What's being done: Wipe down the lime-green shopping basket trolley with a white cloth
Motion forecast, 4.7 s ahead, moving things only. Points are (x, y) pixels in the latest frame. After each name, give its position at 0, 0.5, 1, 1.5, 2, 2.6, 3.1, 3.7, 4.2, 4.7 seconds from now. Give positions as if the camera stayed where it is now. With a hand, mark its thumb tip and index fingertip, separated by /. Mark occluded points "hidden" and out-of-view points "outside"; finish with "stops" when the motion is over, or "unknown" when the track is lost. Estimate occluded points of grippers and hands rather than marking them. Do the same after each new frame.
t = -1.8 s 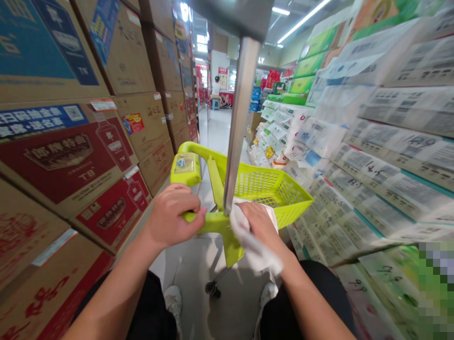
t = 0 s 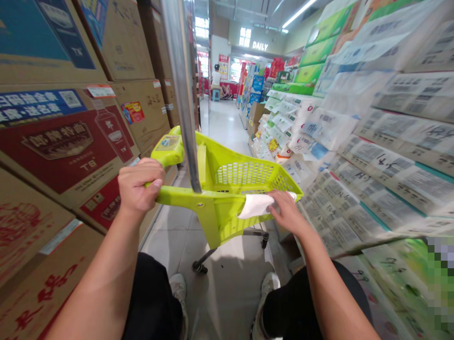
lime-green shopping trolley: (226, 185) (229, 182) (227, 185) (229, 188) (239, 185) (239, 183) (240, 185) (239, 188) (244, 185) (242, 183)
white cloth: (260, 204) (257, 202) (280, 202) (265, 213) (249, 212) (252, 209) (276, 204) (271, 213) (241, 212) (254, 208)
left hand: (165, 178)/(163, 191) (179, 186)/(174, 194) (165, 180)/(161, 194) (164, 187)/(165, 199) (182, 192)/(180, 203) (179, 188)/(180, 200) (185, 183)/(184, 195) (179, 180)/(180, 194) (184, 182)/(184, 194) (180, 180)/(183, 191)
right hand: (268, 206)/(265, 197) (242, 195)/(242, 199) (273, 194)/(271, 197) (267, 197)/(266, 207) (238, 211)/(237, 199) (246, 206)/(244, 200) (279, 194)/(277, 202) (272, 200)/(274, 206) (240, 218)/(242, 196) (247, 214)/(256, 195)

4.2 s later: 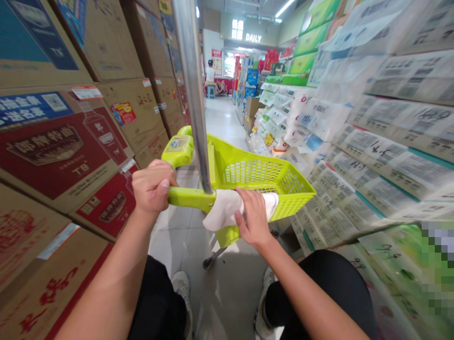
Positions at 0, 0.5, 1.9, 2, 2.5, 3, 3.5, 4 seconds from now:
lime-green shopping trolley: (234, 179) (232, 178) (234, 171) (234, 171) (234, 170) (235, 171) (236, 173) (238, 173)
white cloth: (234, 207) (248, 203) (231, 198) (231, 199) (227, 202) (239, 199) (245, 198) (252, 196)
left hand: (171, 180)/(173, 193) (167, 178)/(172, 190) (178, 174)/(181, 186) (176, 175)/(179, 187) (177, 175)/(181, 188) (183, 178)/(185, 189) (184, 180)/(188, 189) (187, 179)/(191, 188)
right hand: (234, 213)/(235, 191) (241, 209)/(249, 190) (223, 210)/(234, 184) (228, 209)/(236, 184) (220, 213)/(230, 184) (232, 205)/(239, 184) (240, 205)/(247, 186) (253, 197)/(255, 185)

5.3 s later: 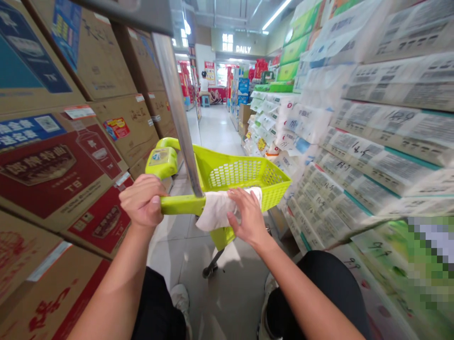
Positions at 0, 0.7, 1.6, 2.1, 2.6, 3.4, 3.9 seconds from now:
lime-green shopping trolley: (223, 179) (217, 185) (219, 183) (211, 188) (197, 182) (201, 186) (212, 190)
white cloth: (223, 207) (233, 204) (220, 209) (255, 198) (226, 217) (225, 210) (245, 211)
left hand: (161, 195)/(167, 201) (149, 199)/(158, 203) (160, 195)/(165, 186) (154, 186)/(143, 178) (207, 196)/(203, 202) (216, 208)/(212, 208) (172, 189)/(161, 180)
right hand: (226, 213)/(227, 195) (232, 210)/(236, 190) (217, 223)/(225, 194) (260, 194)/(262, 186) (234, 211)/(239, 211) (223, 212)/(228, 212) (255, 198)/(259, 205)

